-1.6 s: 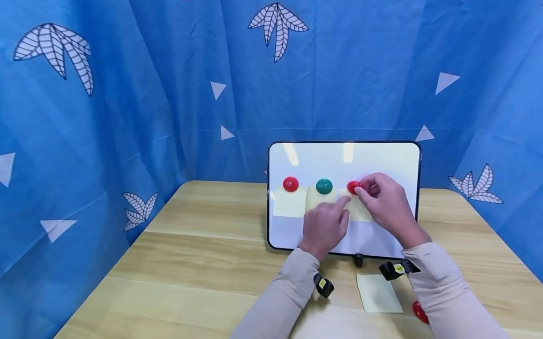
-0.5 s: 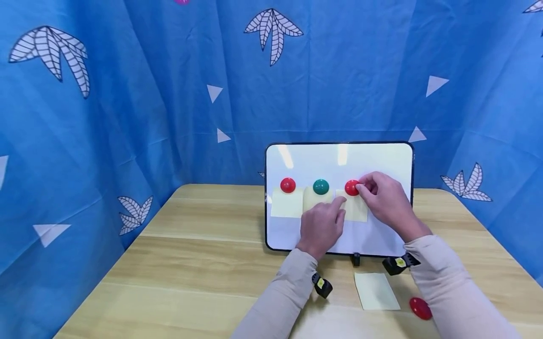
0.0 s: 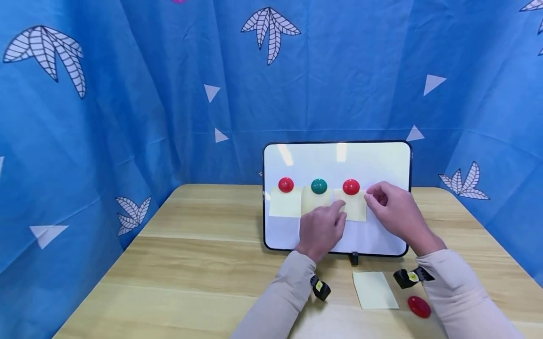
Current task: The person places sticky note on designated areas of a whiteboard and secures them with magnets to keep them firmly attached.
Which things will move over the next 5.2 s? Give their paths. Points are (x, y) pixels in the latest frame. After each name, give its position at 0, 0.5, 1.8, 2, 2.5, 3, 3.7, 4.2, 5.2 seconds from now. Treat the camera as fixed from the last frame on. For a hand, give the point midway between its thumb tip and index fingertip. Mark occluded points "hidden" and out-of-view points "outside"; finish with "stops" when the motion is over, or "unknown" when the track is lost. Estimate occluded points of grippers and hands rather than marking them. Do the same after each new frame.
left hand: (343, 209) (339, 218) (335, 244) (336, 247) (346, 262) (352, 272) (356, 280) stops
right hand: (364, 196) (368, 212) (386, 250) (388, 255) (400, 265) (408, 281) (416, 292) (419, 297) (418, 296)

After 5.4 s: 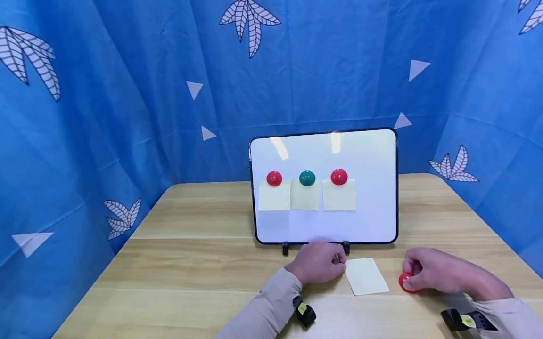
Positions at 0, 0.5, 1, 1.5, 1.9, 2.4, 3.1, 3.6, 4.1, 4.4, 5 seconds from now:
pale yellow sticky note: (367, 276) (363, 278) (358, 274) (353, 270) (353, 268) (354, 266) (357, 250) (357, 245) (357, 242) (361, 237) (366, 229)
left hand: (341, 267) (340, 264) (338, 258) (337, 253) (338, 250) (343, 249) (343, 244) (341, 240) (342, 236) (346, 233) (352, 226)

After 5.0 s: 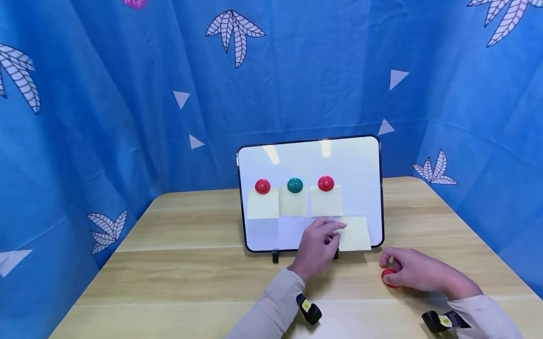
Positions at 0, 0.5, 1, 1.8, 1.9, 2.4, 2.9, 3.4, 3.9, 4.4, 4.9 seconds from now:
pale yellow sticky note: (353, 234) (356, 225) (361, 216) (366, 206) (367, 205) (365, 205) (362, 201) stops
red round magnet: (391, 278) (389, 278) (391, 264) (389, 240) (386, 238) (384, 235) (378, 219) (380, 202) (372, 194) (367, 189) (363, 186)
left hand: (340, 230) (343, 222) (347, 214) (352, 206) (352, 205) (352, 205) (351, 205) stops
right hand: (380, 275) (380, 277) (382, 264) (381, 236) (380, 235) (379, 232) (376, 218) (379, 200) (370, 194) (366, 190) (363, 187)

